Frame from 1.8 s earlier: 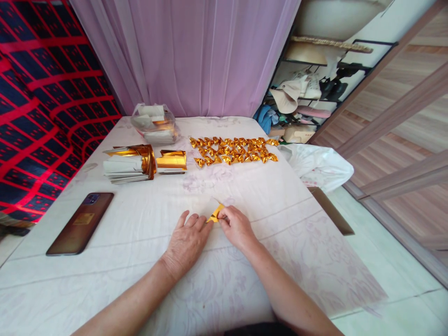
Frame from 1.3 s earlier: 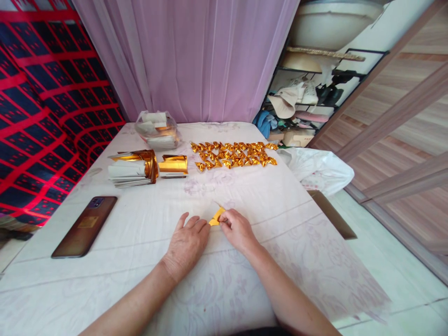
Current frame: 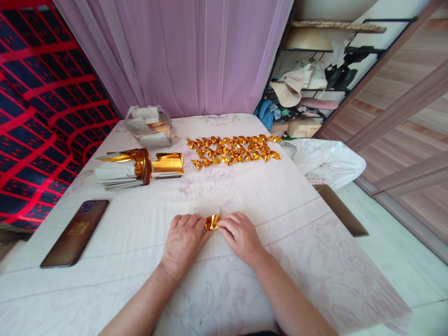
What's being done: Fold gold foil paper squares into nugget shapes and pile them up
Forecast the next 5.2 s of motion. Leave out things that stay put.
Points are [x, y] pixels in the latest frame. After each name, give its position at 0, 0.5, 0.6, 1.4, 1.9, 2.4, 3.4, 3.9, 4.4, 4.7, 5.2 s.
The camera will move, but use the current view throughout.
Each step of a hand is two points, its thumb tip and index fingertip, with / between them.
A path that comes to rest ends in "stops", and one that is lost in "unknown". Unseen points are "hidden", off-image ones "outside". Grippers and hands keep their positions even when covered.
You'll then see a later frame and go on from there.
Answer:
left hand: [210, 228]/[206, 222] [206, 229]/[206, 222] [204, 229]/[206, 222] [204, 228]/[206, 224] [201, 232]/[205, 226] [200, 238]/[205, 228] [197, 243]/[206, 231] [197, 244]/[207, 231] [198, 245]/[208, 231] stops
right hand: [220, 227]/[217, 229] [221, 226]/[213, 224] [219, 228]/[212, 227] [215, 227]/[214, 229] [215, 224]/[217, 227] [215, 222]/[218, 226] stops

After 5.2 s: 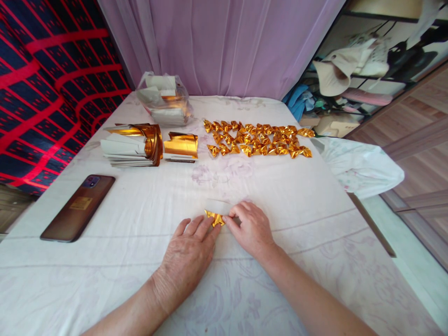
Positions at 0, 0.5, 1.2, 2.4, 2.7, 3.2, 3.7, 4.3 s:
right hand: [226, 215]/[232, 220] [225, 217]/[231, 220] [229, 218]/[231, 220] [237, 216]/[233, 218] [237, 216]/[233, 218] [228, 219]/[230, 220] [227, 220]/[229, 225] [225, 222]/[228, 224]

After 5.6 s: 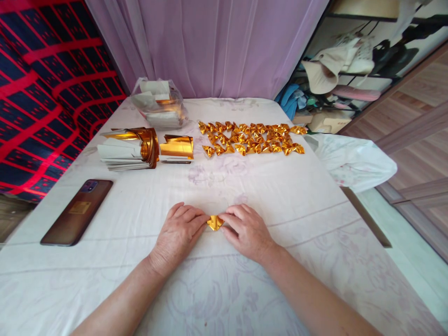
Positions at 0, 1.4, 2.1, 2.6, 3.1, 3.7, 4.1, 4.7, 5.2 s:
right hand: [224, 225]/[218, 219] [222, 224]/[218, 223] [224, 217]/[223, 223] [223, 215]/[222, 219] [223, 214]/[222, 218] [222, 214]/[221, 217] [222, 215]/[221, 217] [221, 217]/[221, 217] [226, 216]/[220, 218]

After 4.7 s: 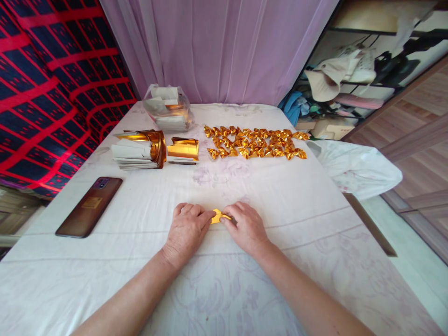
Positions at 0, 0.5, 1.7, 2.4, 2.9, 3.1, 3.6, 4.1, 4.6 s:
left hand: [210, 220]/[215, 214] [207, 220]/[218, 219] [198, 228]/[208, 225] [197, 228]/[208, 224] [199, 227]/[208, 225] [203, 225]/[208, 226] [207, 225]/[210, 227] [206, 224]/[208, 223] [201, 221]/[206, 220]
right hand: [224, 217]/[224, 217] [229, 216]/[223, 217] [226, 217]/[215, 211] [231, 218]/[219, 204] [237, 212]/[224, 209] [241, 218]/[227, 214] [241, 223]/[228, 220] [233, 220]/[227, 217] [236, 222]/[225, 222]

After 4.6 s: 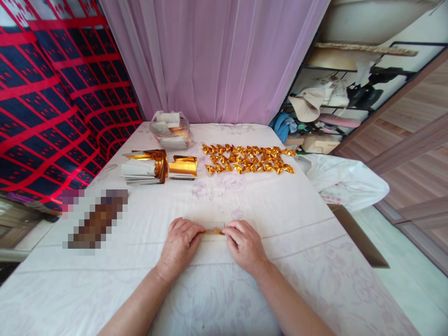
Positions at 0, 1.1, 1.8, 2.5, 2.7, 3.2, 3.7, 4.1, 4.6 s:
left hand: [199, 232]/[204, 231] [206, 236]/[217, 230] [203, 240]/[212, 238] [206, 241]/[212, 237] [208, 242]/[211, 237] [208, 242]/[212, 239] [209, 242]/[213, 237] [208, 241]/[212, 238] [212, 240]/[212, 237]
right hand: [231, 233]/[221, 233] [225, 230]/[220, 230] [220, 239]/[215, 240] [219, 243]/[216, 245] [220, 244]/[217, 244] [220, 239]/[217, 241] [219, 236]/[216, 238] stops

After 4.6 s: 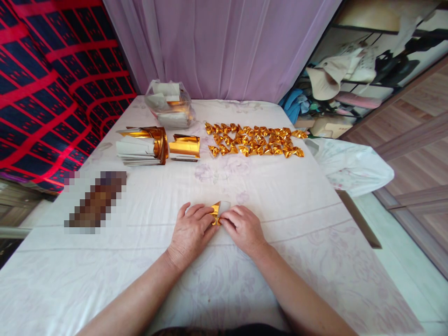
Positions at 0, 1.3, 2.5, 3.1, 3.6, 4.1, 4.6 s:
gold foil paper piece: [218, 213] [218, 214] [218, 214] [220, 215] [220, 216] [215, 215] [209, 216]
left hand: [216, 223]/[216, 220] [216, 222]/[217, 221] [214, 224]/[216, 221] [211, 225]/[214, 222] [206, 219]/[216, 214] [203, 216]/[213, 214] [211, 231]/[212, 230]
right hand: [221, 218]/[220, 220] [221, 219]/[222, 220] [224, 219]/[223, 218] [240, 214]/[229, 206] [238, 215]/[226, 210] [227, 220]/[220, 221] [220, 226]/[213, 227]

